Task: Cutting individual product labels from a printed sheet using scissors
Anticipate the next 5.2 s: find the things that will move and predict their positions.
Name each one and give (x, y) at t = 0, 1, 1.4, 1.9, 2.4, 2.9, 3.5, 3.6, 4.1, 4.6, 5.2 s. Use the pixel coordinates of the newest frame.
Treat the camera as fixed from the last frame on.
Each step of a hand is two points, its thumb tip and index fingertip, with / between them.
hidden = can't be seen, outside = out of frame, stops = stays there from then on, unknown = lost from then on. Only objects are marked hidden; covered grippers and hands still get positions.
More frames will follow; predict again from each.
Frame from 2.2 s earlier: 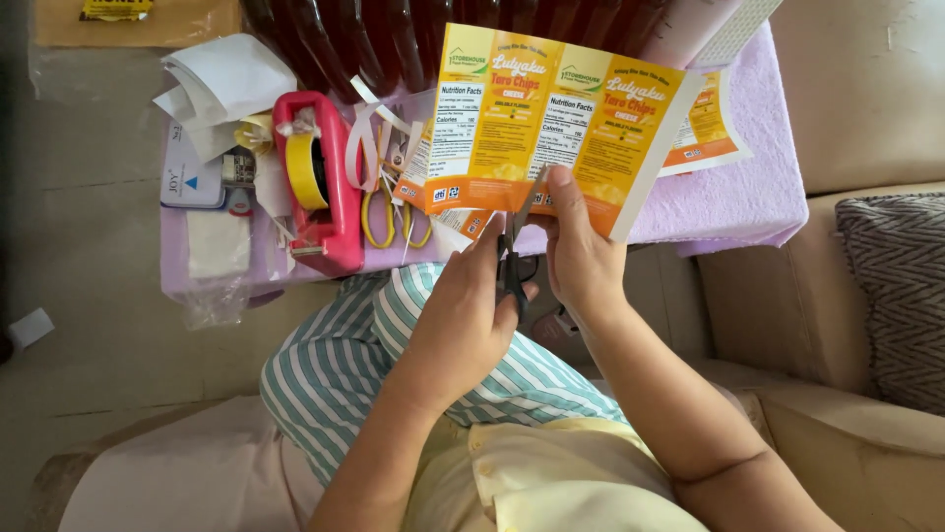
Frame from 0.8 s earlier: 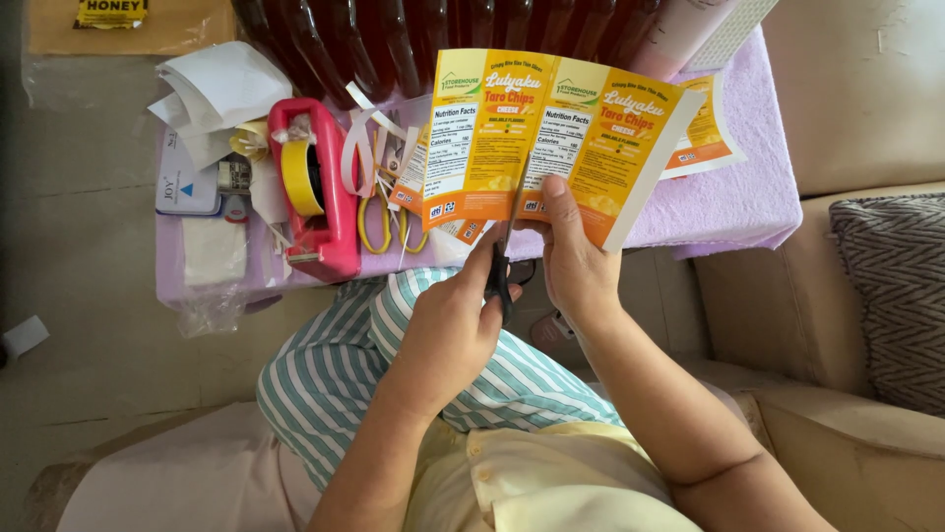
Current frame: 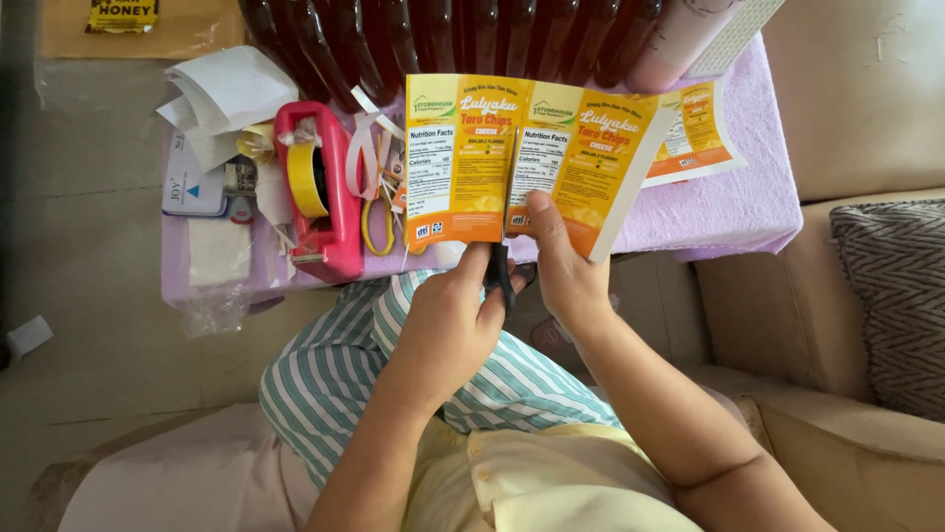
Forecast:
black-handled scissors: (499, 269) (506, 286) (504, 286) (489, 263) (481, 219) (492, 237) (490, 238) (487, 238) (487, 238) (486, 244) (482, 245)
yellow taro chips label: (583, 166) (568, 184) (559, 185) (532, 172) (546, 134) (572, 127) (572, 128) (573, 128) (572, 129) (553, 148) (549, 149)
yellow taro chips label: (462, 160) (444, 196) (444, 197) (428, 188) (428, 199) stops
left hand: (515, 287)/(506, 244) (513, 277)/(504, 247) (511, 268)/(498, 232) (500, 238)/(484, 192) (502, 252)/(476, 170) (500, 273)/(483, 195) (497, 269)/(484, 192) (495, 269)/(482, 193) (491, 271)/(483, 194) (497, 265)/(479, 189) (494, 265)/(476, 188)
right hand: (534, 192)/(528, 186) (507, 203)/(505, 196) (510, 207)/(511, 191) (482, 193)/(485, 181) (517, 155)/(521, 155) (531, 146)/(542, 134) (527, 152)/(538, 140) (526, 153)/(537, 141) (526, 155)/(539, 140) (507, 169)/(516, 156) (502, 173)/(509, 159)

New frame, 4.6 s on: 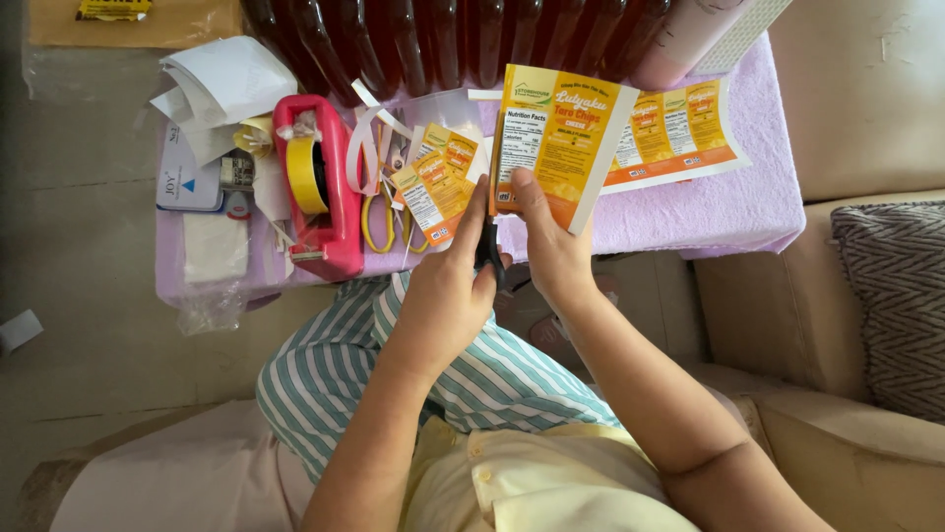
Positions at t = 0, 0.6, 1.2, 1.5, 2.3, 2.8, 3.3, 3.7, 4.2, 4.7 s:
black-handled scissors: (490, 242) (486, 243) (484, 249) (484, 249) (467, 214) (409, 200) (435, 210) (465, 214) (446, 228) (465, 236)
yellow taro chips label: (561, 145) (557, 146) (544, 166) (543, 167) (517, 170) (532, 167) (547, 210) (524, 216) (520, 187) (572, 179)
long white paper offcut: (357, 152) (357, 152) (357, 152) (357, 152) (357, 152) (345, 125) (385, 204) (422, 212) (395, 223) (397, 266)
left hand: (501, 263)/(485, 186) (498, 264)/(481, 185) (501, 259)/(473, 169) (498, 257)/(474, 172) (495, 232)/(452, 153) (431, 198)/(384, 180) (472, 217)/(442, 190) (476, 249)/(460, 207) (469, 245)/(461, 209) (491, 268)/(477, 224)
right hand: (514, 166)/(523, 153) (508, 170)/(516, 155) (494, 191)/(510, 166) (498, 190)/(513, 162) (489, 194)/(485, 202) (533, 196)/(541, 191) (559, 232)/(568, 209) (540, 234)/(560, 184) (490, 201)/(502, 184) (544, 203)/(562, 189)

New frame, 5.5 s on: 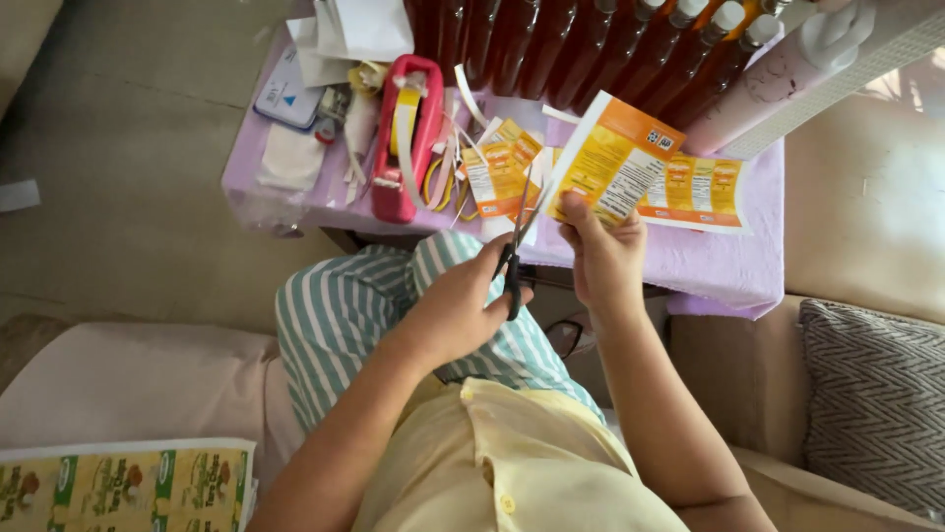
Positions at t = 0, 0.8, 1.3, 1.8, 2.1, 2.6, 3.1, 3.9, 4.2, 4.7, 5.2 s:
black-handled scissors: (514, 254) (523, 233) (519, 232) (517, 231) (515, 231) (511, 235) (505, 237) stops
yellow taro chips label: (614, 160) (611, 140) (608, 140) (610, 142) (608, 142) (599, 148) (588, 158) (574, 164) (573, 163) (571, 164) (564, 165)
short white paper offcut: hidden hidden hidden hidden hidden (548, 143) (532, 152) (518, 166) (517, 165) (515, 165) (510, 169)
left hand: (524, 297)/(518, 234) (530, 271)/(519, 205) (525, 272)/(514, 204) (518, 269)/(514, 205) (517, 268)/(516, 208) (514, 269)/(513, 210) (514, 263)/(510, 197) (514, 256)/(504, 192) (517, 258)/(505, 190) (514, 251)/(504, 189) (515, 244)/(503, 188)
right hand: (565, 192)/(582, 186) (552, 171)/(574, 157) (551, 174)/(570, 157) (554, 178)/(573, 163) (551, 176)/(570, 164) (570, 172)/(569, 167) (557, 173)/(553, 167) (540, 181)/(536, 175) (537, 182)/(534, 175) (532, 181)/(531, 174) (525, 184)/(523, 180)

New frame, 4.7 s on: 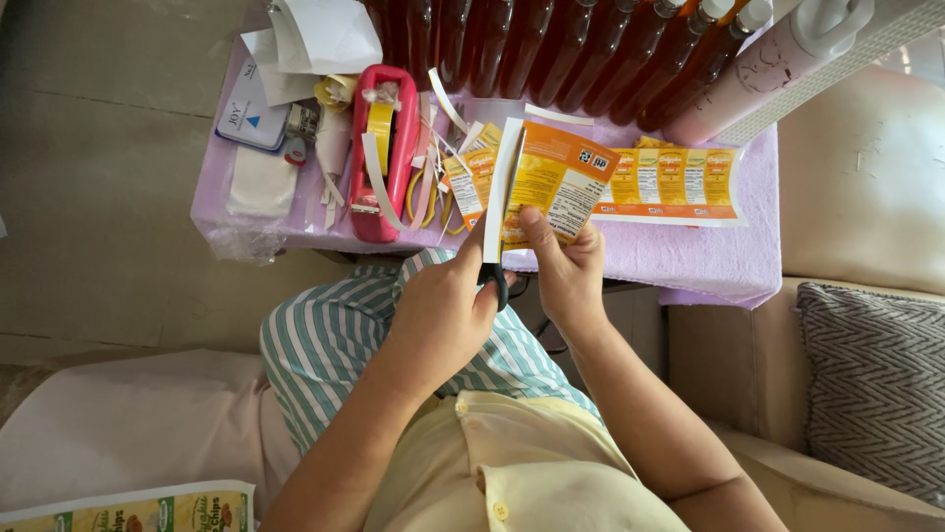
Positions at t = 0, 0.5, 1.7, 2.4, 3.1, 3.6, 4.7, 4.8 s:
black-handled scissors: (495, 275) (493, 269) (449, 183) (458, 173) (400, 166) (417, 172) (408, 172) (409, 169)
yellow taro chips label: (560, 186) (553, 184) (552, 163) (491, 163) (451, 156) (464, 163) (446, 171) (445, 169)
yellow taro chips label: (471, 188) (471, 188) (471, 188) (471, 188) (487, 195) (560, 123) (470, 143) (473, 141)
yellow taro chips label: (487, 137) (487, 137) (487, 137) (487, 137) (487, 137) (487, 137) (487, 137) (505, 120)
short white paper offcut: (501, 189) (495, 191) (415, 160) (403, 165) stops
left hand: (506, 281)/(490, 214) (506, 272)/(490, 211) (468, 204)/(432, 166) (484, 180)/(463, 154) (443, 172)/(415, 161) (453, 180)/(430, 165) stops
right hand: (520, 206)/(518, 197) (512, 207)/(510, 202) (537, 183)/(538, 177) (531, 168)/(533, 147) (493, 190)/(519, 153) (581, 142)/(587, 138) (509, 154)/(501, 145) (492, 150)/(484, 143)

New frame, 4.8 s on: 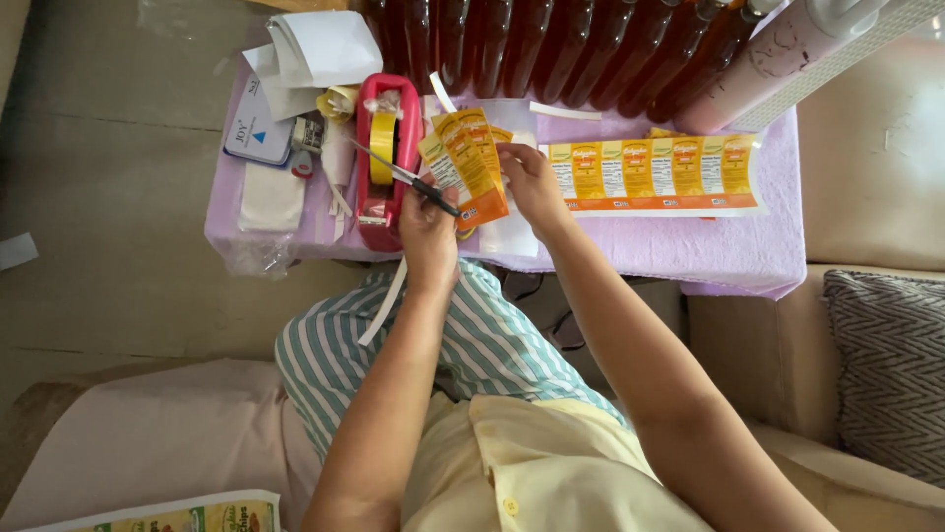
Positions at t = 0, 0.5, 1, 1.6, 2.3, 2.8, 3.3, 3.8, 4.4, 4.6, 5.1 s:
black-handled scissors: (413, 180) (431, 182) (483, 186) (588, 212) (579, 155) (550, 230) (487, 239) (397, 220) (396, 277) (396, 273) (509, 177)
yellow taro chips label: (450, 177) (461, 175) (513, 196) (663, 256) (703, 199) hidden hidden hidden hidden hidden hidden
yellow taro chips label: (472, 158) (500, 162) (567, 196) (698, 251) (759, 187) hidden hidden hidden hidden hidden hidden
yellow taro chips label: (501, 143) (539, 139) (540, 193) (669, 253) (704, 199) (695, 172) (695, 172) (695, 172) hidden hidden hidden
long strip of yellow labels: (650, 174) (650, 174) (650, 174) (670, 172) (783, 85) (705, 183) (608, 272) (626, 199) (801, 221) (807, 226) (831, 226)
long white paper offcut: (385, 303) (385, 303) (385, 303) (385, 303) (385, 303) (385, 303) (385, 303) (400, 275) (418, 242) (426, 241) (489, 148)
short white paper offcut: (403, 176) (409, 176) (425, 185) (425, 185) (425, 185) (425, 185) (425, 185) (425, 185) (425, 185) (425, 185) hidden
left hand: (461, 183)/(438, 172) (468, 190)/(447, 177) (503, 215)/(490, 185) (572, 230)/(592, 199) (575, 148)/(594, 133) (551, 199)/(568, 198) (471, 197)/(503, 204) (462, 240)/(431, 194) (399, 300)/(385, 269) (407, 294)/(402, 270) (507, 212)/(505, 184)
right hand: (497, 153)/(489, 147) (557, 141)/(560, 118) (540, 195)/(551, 171) (664, 263)/(680, 248) (702, 212)/(723, 187) (785, 190)/(747, 185) (746, 241)/(628, 256) (604, 294)/(600, 269) (741, 244)/(805, 206) (745, 250)/(802, 211) (761, 251)/(825, 219)

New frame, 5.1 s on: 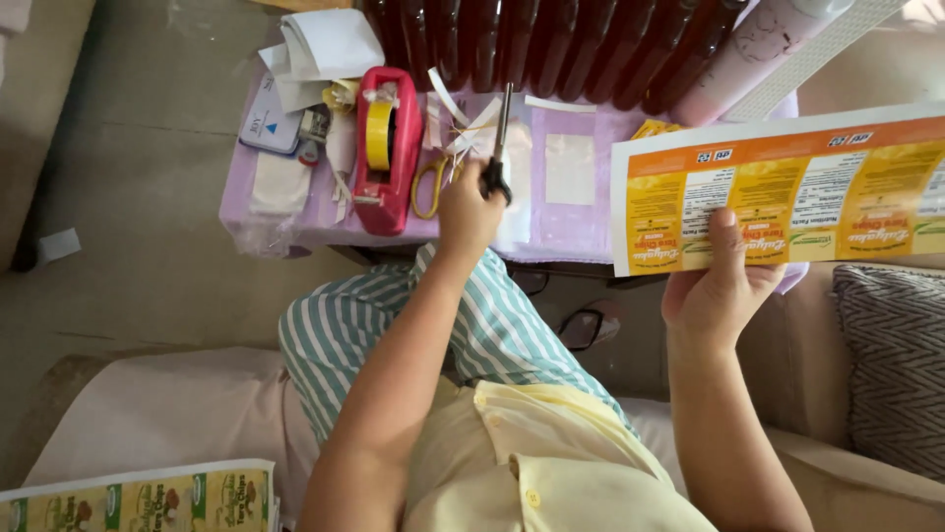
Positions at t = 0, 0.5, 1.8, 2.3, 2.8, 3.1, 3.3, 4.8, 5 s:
black-handled scissors: (496, 160) (473, 163) (519, 263) (515, 260) (516, 258) (515, 259) (515, 259) (505, 284) (504, 287)
long strip of yellow labels: (794, 189) (760, 186) (721, 178) (724, 178) (729, 184) (728, 187) (725, 186) (711, 201) (708, 201)
left hand: (494, 194)/(493, 166) (511, 189)/(492, 171) (557, 304)/(533, 242) (548, 303)/(524, 242) (540, 299)/(521, 245) (531, 304)/(517, 260) (530, 299)/(516, 261) (523, 298)/(513, 263) (519, 297)/(510, 264)
right hand: (724, 214)/(789, 182) (640, 213)/(679, 202) (574, 184)/(585, 169) (576, 186)/(585, 168) (574, 188)/(588, 166) (576, 188)/(587, 168) (577, 189)/(586, 171) (547, 212)/(560, 193) (544, 211)/(558, 194)

